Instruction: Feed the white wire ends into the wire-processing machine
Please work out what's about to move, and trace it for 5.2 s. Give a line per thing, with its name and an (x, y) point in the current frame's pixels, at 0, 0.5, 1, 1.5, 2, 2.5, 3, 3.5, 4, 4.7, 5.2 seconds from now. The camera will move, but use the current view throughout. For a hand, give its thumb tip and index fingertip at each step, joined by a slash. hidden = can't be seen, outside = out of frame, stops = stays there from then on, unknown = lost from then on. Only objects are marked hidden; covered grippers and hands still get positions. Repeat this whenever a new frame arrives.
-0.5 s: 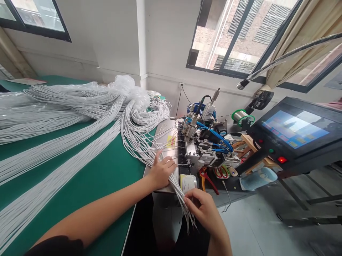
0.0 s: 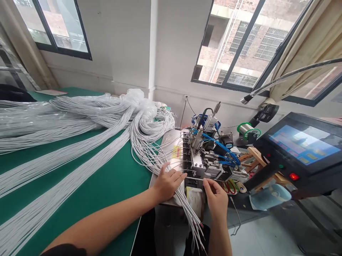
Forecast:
white wire: (193, 178) (193, 182) (191, 180) (192, 180) (191, 181) (191, 182) (188, 171) (188, 171) (188, 171) hidden hidden
white wire: hidden hidden hidden hidden hidden hidden (194, 206) (194, 193) (192, 185) (189, 179) (191, 177)
left hand: (178, 180)/(186, 176) (177, 181)/(185, 181) (176, 181)/(185, 179) (177, 180)/(186, 179) (176, 182)/(185, 180) (176, 182)/(182, 181) (176, 181)/(185, 178) (180, 186)/(187, 185) (184, 183)/(181, 185) (177, 181)/(184, 180) (176, 183)/(183, 180)

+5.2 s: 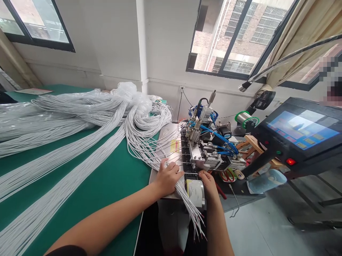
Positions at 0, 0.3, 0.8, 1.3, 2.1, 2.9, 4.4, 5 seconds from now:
white wire: hidden hidden (193, 206) (199, 181) (192, 174) (190, 174) (190, 174) hidden
left hand: (176, 177)/(183, 174) (177, 177)/(183, 174) (176, 176)/(183, 174) (180, 178)/(189, 178) (177, 176)/(185, 174) (176, 178)/(182, 175) (181, 175)/(181, 178) (177, 176)/(185, 178)
right hand: (199, 172)/(201, 178) (202, 175)/(202, 181) (202, 213)/(203, 219) (209, 182)/(209, 186) (200, 173)/(200, 178) (201, 176)/(202, 181) (205, 176)/(205, 180) (203, 172)/(202, 177)

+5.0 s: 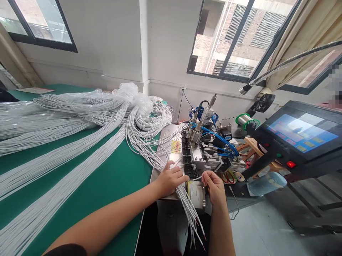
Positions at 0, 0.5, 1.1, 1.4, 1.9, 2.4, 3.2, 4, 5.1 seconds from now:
bunch of white wires: (181, 191) (180, 189) (180, 189) (180, 189) (179, 188) (181, 192) (181, 190) (181, 187) (179, 198)
white wire: (195, 179) (191, 175) (191, 175) (187, 164) (187, 164) (187, 164) hidden hidden hidden
white wire: hidden hidden hidden hidden (192, 211) (203, 182) (196, 173) (193, 171) (193, 171)
left hand: (177, 177)/(186, 179) (176, 178)/(185, 176) (178, 179)/(184, 175) (179, 177)/(185, 175) (177, 175)/(185, 175) (180, 178)/(191, 178) (177, 177)/(186, 175) (177, 180)/(184, 175) (187, 189)/(188, 186)
right hand: (204, 174)/(203, 178) (200, 174)/(201, 179) (200, 175)/(200, 180) (206, 181)/(207, 189) (197, 223)/(200, 228) (206, 178)/(205, 182) (200, 174)/(201, 180) (203, 177)/(203, 183) (212, 186)/(209, 185)

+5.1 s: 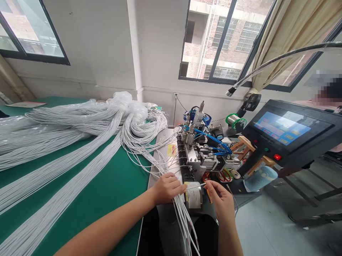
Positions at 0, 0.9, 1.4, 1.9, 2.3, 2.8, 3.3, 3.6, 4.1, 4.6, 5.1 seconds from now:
bunch of white wires: (177, 199) (178, 194) (178, 191) (178, 191) (178, 190) (177, 192) (177, 193) (177, 194) (178, 193) stops
white wire: (195, 186) (190, 182) (189, 176) (189, 176) (188, 176) (184, 166) (184, 166) (184, 166) hidden hidden hidden
white wire: hidden hidden hidden hidden hidden hidden (192, 189) (194, 180) (193, 177) (188, 176) (188, 176)
left hand: (185, 190)/(185, 187) (176, 180)/(179, 183) (175, 179)/(183, 176) (175, 180)/(183, 177) (174, 181)/(182, 177) (178, 177)/(183, 176) (178, 179)/(185, 178) (178, 179)/(186, 179) (176, 180)/(186, 178) (175, 180)/(182, 176) (176, 179)/(182, 176)
right hand: (207, 184)/(205, 184) (200, 180)/(198, 180) (197, 175)/(197, 178) (196, 174)/(198, 180) (197, 176)/(199, 183) (199, 202)/(200, 207) (202, 195)/(201, 199) (204, 180)/(203, 181) (200, 175)/(200, 180) (196, 174)/(199, 181) (202, 178)/(202, 186)

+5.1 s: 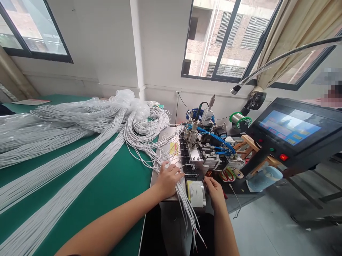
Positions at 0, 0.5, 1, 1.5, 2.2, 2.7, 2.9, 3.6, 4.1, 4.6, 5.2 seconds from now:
bunch of white wires: (180, 189) (178, 188) (179, 194) (180, 194) (178, 192) (178, 191) (178, 191) (179, 188) (177, 191) (178, 196) (178, 201)
white wire: hidden hidden (199, 185) (197, 182) (193, 177) (190, 174) (190, 174) (186, 165) hidden hidden hidden
white wire: hidden hidden hidden hidden hidden hidden hidden hidden hidden (194, 201) (200, 188)
left hand: (178, 178)/(184, 175) (179, 174)/(187, 168) (184, 184)/(188, 180) (184, 182)/(182, 184) (177, 177)/(185, 176) (179, 178)/(183, 176) (178, 177)/(182, 175) (178, 176)/(183, 171) (178, 174)/(186, 172) (180, 181)/(187, 183) (186, 191)/(188, 188)
right hand: (204, 177)/(204, 184) (195, 199)/(192, 195) (210, 188)/(208, 185) (213, 182)/(209, 180) (202, 177)/(202, 180) (198, 173)/(200, 178) (198, 173)/(201, 179) (206, 178)/(207, 185) (195, 208)/(193, 213) (203, 207)/(205, 214) (217, 187)/(214, 186)

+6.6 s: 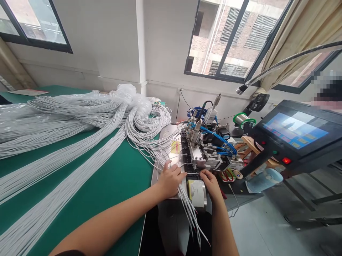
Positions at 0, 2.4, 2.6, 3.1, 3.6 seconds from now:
bunch of white wires: (182, 192) (183, 199) (181, 205) (181, 199) (179, 192)
white wire: hidden (199, 198) (205, 199) (199, 186) (196, 176)
left hand: (179, 179)/(186, 174) (188, 189)/(194, 189) (188, 194)/(195, 192) (186, 186)/(186, 186) (179, 177)/(187, 176)

